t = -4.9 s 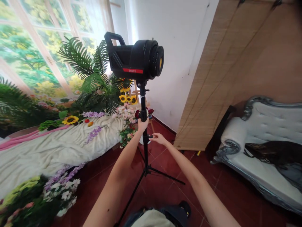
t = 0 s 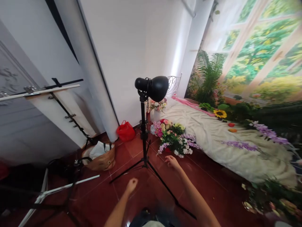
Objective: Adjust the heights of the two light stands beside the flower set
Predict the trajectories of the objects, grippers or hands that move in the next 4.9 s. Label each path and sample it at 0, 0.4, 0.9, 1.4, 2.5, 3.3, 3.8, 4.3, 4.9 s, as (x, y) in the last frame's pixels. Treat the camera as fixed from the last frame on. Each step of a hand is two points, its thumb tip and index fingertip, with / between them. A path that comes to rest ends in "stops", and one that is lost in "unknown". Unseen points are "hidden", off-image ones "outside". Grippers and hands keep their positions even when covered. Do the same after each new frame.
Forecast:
light stand with black dome reflector lamp: (143, 120) (143, 116) (142, 115) (142, 115) (142, 115) (143, 114) (142, 115) (141, 114) (140, 87)
left hand: (139, 174)/(140, 176) (144, 128)/(139, 122) (146, 125)/(144, 122) (146, 125)/(144, 122) (146, 124)/(144, 121) (146, 125)/(143, 121) (144, 135)/(142, 129) (146, 128)/(146, 128) (148, 126)/(147, 127)
right hand: (166, 157)/(166, 158) (151, 136)/(150, 132) (151, 134)/(148, 130) (149, 132)/(147, 130) (147, 133)/(146, 130) (153, 142)/(149, 133) (145, 130)/(147, 122) (140, 124)/(140, 123) (138, 101)/(138, 101)

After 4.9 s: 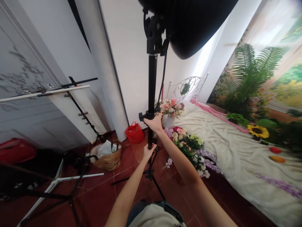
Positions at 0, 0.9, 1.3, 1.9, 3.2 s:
light stand with black dome reflector lamp: (151, 95) (151, 113) stops
right hand: (144, 118)/(145, 118) (145, 132)/(146, 132) (156, 154)/(154, 145) (155, 145)/(156, 148) (157, 149)/(156, 146)

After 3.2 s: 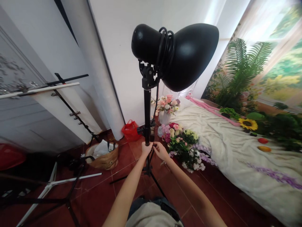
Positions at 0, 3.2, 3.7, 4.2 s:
left hand: (152, 143)/(151, 145) outside unknown

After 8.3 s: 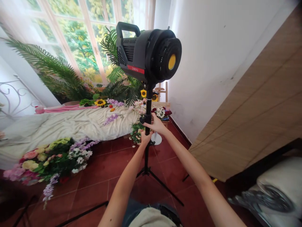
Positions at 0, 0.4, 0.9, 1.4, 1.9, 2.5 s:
right hand: (146, 124)/(148, 118) (154, 141)/(154, 145) (155, 141)/(155, 147) (156, 141)/(155, 147) (154, 142)/(154, 146) (153, 143)/(155, 144)

